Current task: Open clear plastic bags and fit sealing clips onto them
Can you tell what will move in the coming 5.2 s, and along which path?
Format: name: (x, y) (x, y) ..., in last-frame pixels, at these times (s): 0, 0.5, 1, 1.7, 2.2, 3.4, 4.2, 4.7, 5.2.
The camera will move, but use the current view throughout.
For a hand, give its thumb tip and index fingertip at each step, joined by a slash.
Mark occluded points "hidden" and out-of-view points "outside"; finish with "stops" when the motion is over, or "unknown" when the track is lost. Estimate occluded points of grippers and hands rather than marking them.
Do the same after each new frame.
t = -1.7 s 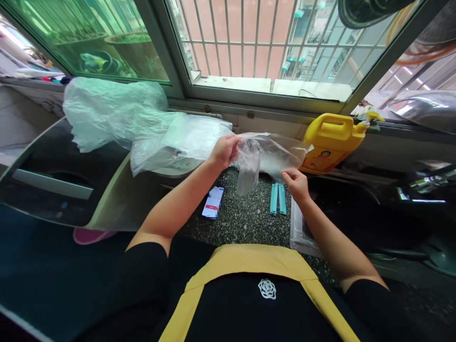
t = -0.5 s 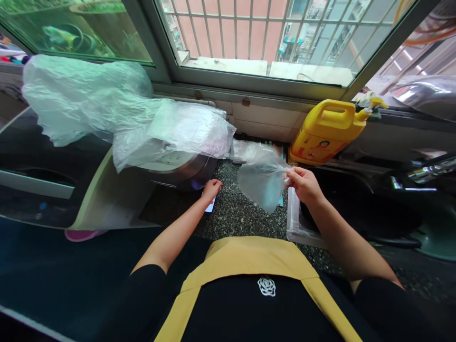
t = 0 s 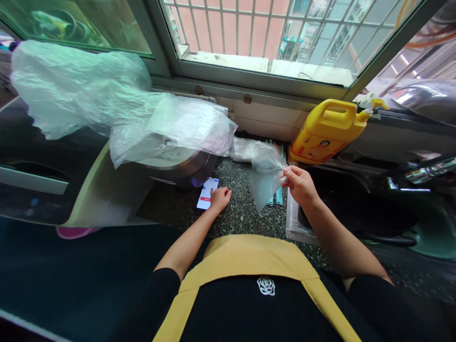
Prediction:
clear plastic bag: (266, 177) (267, 170) (268, 167) (261, 171) (250, 171) (261, 168) (253, 187) (253, 187) (246, 185)
left hand: (230, 191)/(230, 196) (248, 198)/(247, 201) (264, 201)/(257, 197) (249, 174)/(246, 181) (235, 170)/(233, 175) (243, 176)/(240, 179) (252, 169)/(251, 174) (237, 166)/(237, 168) (243, 164)/(241, 164)
right hand: (282, 168)/(284, 177) (284, 163)/(285, 172) (282, 160)/(283, 169) (286, 163)/(291, 154) (265, 151)/(268, 153) (284, 151)/(283, 153) (262, 172)/(258, 174) (265, 172)/(261, 176) (268, 179)/(264, 181)

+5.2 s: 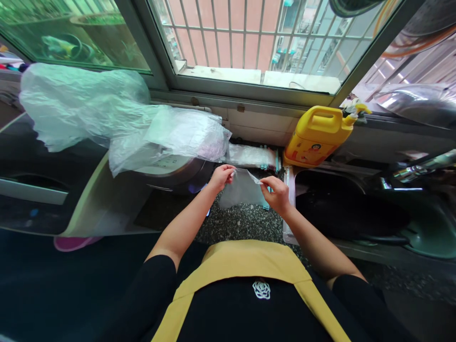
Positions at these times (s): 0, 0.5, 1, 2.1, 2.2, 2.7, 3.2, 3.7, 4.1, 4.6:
clear plastic bag: (241, 189) (242, 186) (244, 182) (255, 180) (253, 181) (246, 188) (242, 188) (251, 174) (255, 176) (252, 180)
left hand: (237, 170)/(235, 169) (237, 164)/(237, 158) (236, 164)/(234, 158) (237, 164)/(236, 165) (236, 162)/(235, 165) (235, 159)/(232, 163) (241, 163)/(237, 165) (232, 182)/(233, 186) (235, 187)/(232, 183) (241, 160)/(245, 161)
right hand: (261, 183)/(258, 185) (258, 187)/(253, 189) (250, 191)/(254, 186) (276, 170)/(276, 177) (277, 171)/(276, 178) (276, 172)/(274, 173) (253, 166)/(253, 170) (265, 158)/(266, 163) (267, 158)/(269, 164) (263, 167)/(266, 172)

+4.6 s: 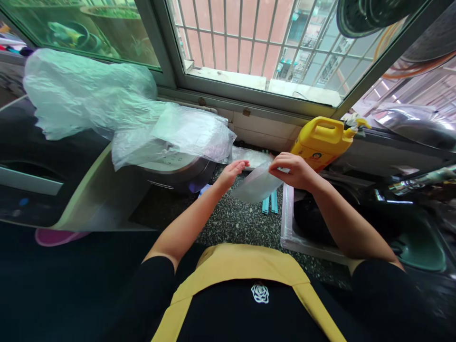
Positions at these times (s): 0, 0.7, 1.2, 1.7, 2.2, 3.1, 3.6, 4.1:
clear plastic bag: (256, 183) (257, 179) (250, 170) (254, 169) (258, 174) (254, 180) (248, 183) (253, 187)
left hand: (245, 163)/(249, 164) (259, 159)/(254, 162) (239, 147)/(235, 152) (235, 146)/(234, 152) (246, 166)/(240, 168) (237, 169)/(235, 160) (226, 179)/(225, 172) (227, 186)/(229, 181)
right hand: (268, 171)/(270, 176) (271, 174)/(270, 173) (272, 171)/(274, 174) (277, 154)/(277, 160) (281, 153)/(281, 158) (272, 171)/(278, 158) (267, 177)/(266, 178) (269, 177)/(266, 178)

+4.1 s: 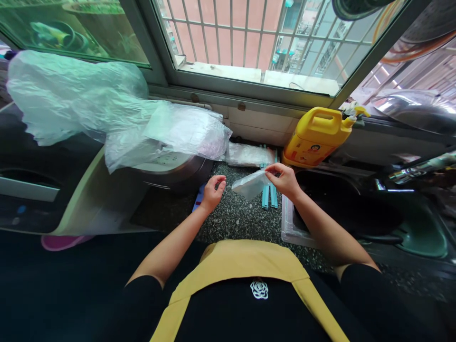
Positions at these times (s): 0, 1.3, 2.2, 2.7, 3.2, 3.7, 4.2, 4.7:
left hand: (225, 183)/(226, 179) (239, 174)/(241, 168) (244, 167)/(241, 171) (240, 168)/(236, 170) (240, 168)/(236, 169) (241, 168)/(239, 172) (230, 174)/(237, 159) (252, 176)/(246, 179)
right hand: (266, 172)/(264, 173) (265, 173)/(265, 175) (272, 171)/(267, 162) (264, 171)/(271, 158) (257, 178)/(257, 175) (254, 181)/(254, 177) (257, 178)/(256, 181) (257, 184)/(254, 179)

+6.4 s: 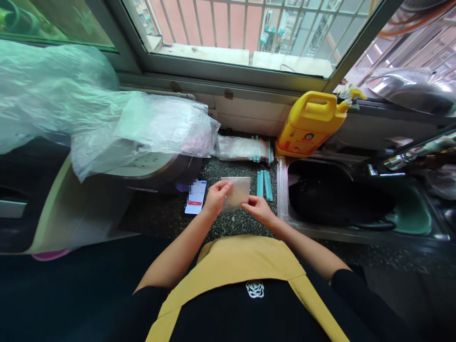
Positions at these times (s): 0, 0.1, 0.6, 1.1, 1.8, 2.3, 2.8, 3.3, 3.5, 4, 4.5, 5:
clear plastic bag: (236, 192) (235, 192) (238, 191) (237, 194) (231, 204) (227, 207) (229, 205) (232, 200) (231, 199) (231, 199) (231, 202) (232, 205)
teal sealing clip: (261, 184) (261, 184) (261, 184) (261, 184) (261, 184) (261, 184) (261, 185) (257, 186) (250, 187) (234, 198) (233, 201) (239, 204)
left hand: (234, 183)/(231, 186) (233, 183)/(230, 186) (231, 189)/(222, 172) (233, 194)/(237, 190) (225, 202)/(232, 199) (223, 205)/(228, 203) (224, 203)/(230, 201) (227, 197)/(233, 196) (225, 196)/(231, 194) (225, 195)/(229, 193) (226, 198)/(230, 196) (229, 193)/(230, 202)

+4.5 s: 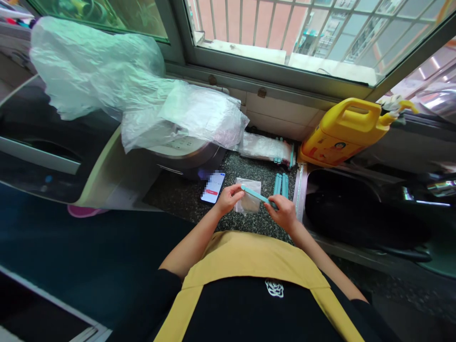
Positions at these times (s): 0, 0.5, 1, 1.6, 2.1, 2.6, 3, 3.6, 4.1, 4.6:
clear plastic bag: (248, 197) (248, 200) (249, 200) (248, 198) (236, 195) (244, 197) stops
teal sealing clip: (256, 195) (261, 199) (261, 199) (259, 197) (243, 193) (250, 194) (254, 194) stops
left hand: (244, 192)/(247, 191) (248, 187)/(247, 197) (250, 188)/(247, 197) (247, 187)/(245, 194) (234, 183)/(236, 190) (241, 181)/(243, 192) (244, 178)/(242, 192) stops
right hand: (265, 202)/(266, 203) (268, 205)/(268, 204) (268, 205)/(266, 202) (263, 202)/(262, 201) (248, 197)/(250, 199) (257, 200)/(257, 200) (259, 201)/(259, 199) stops

